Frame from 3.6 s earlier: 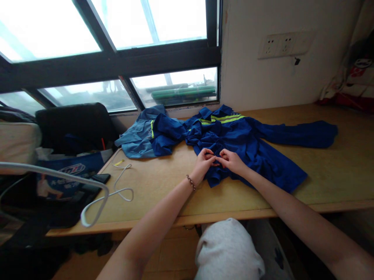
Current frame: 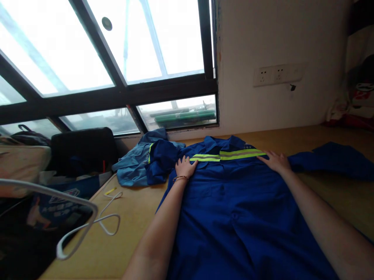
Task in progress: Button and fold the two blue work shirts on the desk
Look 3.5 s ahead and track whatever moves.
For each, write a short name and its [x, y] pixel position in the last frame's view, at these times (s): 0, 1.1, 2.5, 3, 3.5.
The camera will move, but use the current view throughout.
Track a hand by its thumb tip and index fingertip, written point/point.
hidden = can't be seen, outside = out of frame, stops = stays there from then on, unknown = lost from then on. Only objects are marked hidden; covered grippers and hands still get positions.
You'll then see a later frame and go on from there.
left hand: [196, 161]/[189, 157] [175, 159]/[175, 158] [204, 165]/[198, 157] [194, 152]/[203, 156] [198, 169]/[202, 160]
right hand: [261, 156]/[265, 150] [287, 144]/[289, 143] unknown

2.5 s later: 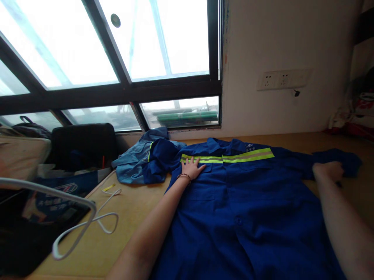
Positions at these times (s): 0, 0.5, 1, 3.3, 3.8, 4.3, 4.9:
left hand: [205, 166]/[199, 158] [196, 153]/[205, 157] [199, 169]/[204, 160] [212, 173]/[212, 164] [198, 164]/[194, 158] [158, 171]/[153, 168] [195, 145]/[202, 134]

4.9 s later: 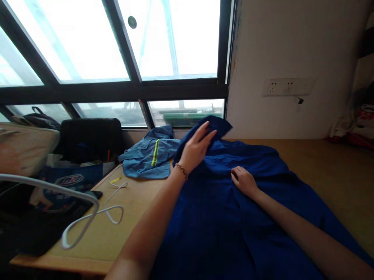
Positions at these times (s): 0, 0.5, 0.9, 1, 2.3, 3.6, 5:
dark blue work shirt: [235, 202] [236, 203] [235, 203] [235, 203] [236, 200] [237, 193] [244, 207]
left hand: [205, 143]/[212, 134] [186, 166]/[189, 162] [181, 154]/[183, 152] [182, 154]/[185, 151] [193, 148]/[193, 148] [196, 126]/[192, 124] [159, 206]/[168, 190]

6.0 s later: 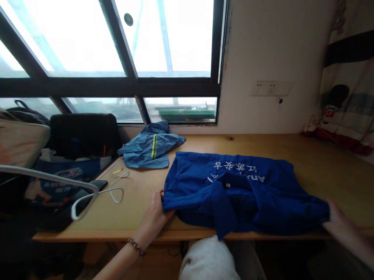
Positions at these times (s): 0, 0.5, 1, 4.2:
dark blue work shirt: [238, 193] [239, 191] [239, 190] [266, 182]
left hand: [171, 204]/[166, 190] [156, 208]/[162, 191] [230, 221]/[232, 203] [201, 164]/[201, 156]

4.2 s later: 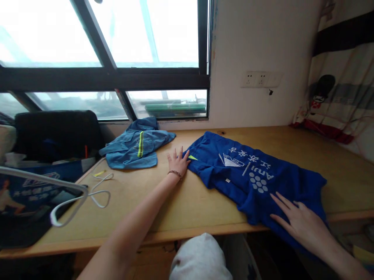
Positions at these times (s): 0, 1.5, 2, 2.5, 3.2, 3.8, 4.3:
dark blue work shirt: [254, 177] [287, 171] [282, 168] [275, 162] stops
light blue work shirt: [136, 146] [136, 146] [136, 146] [136, 146] [149, 154] [167, 166] [173, 181]
left hand: [190, 161]/[190, 153] [224, 182]/[228, 174] [223, 179]/[226, 172] [221, 176]/[223, 168] unknown

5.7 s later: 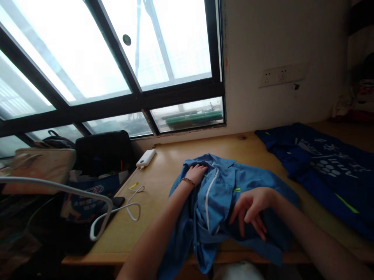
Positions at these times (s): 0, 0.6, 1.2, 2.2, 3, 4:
light blue work shirt: [225, 201] [233, 193] [227, 191] [227, 191] [227, 194] [228, 194]
left hand: [204, 173]/[209, 169] [214, 169]/[214, 166] [203, 169]/[204, 169] [206, 169]/[206, 165] [219, 180]/[219, 168] [221, 176]/[221, 170]
right hand: [252, 222]/[237, 227] [234, 178]/[232, 169] [208, 172]/[209, 172] [230, 154]/[228, 159] [223, 161]/[231, 163] [224, 161]/[221, 149]

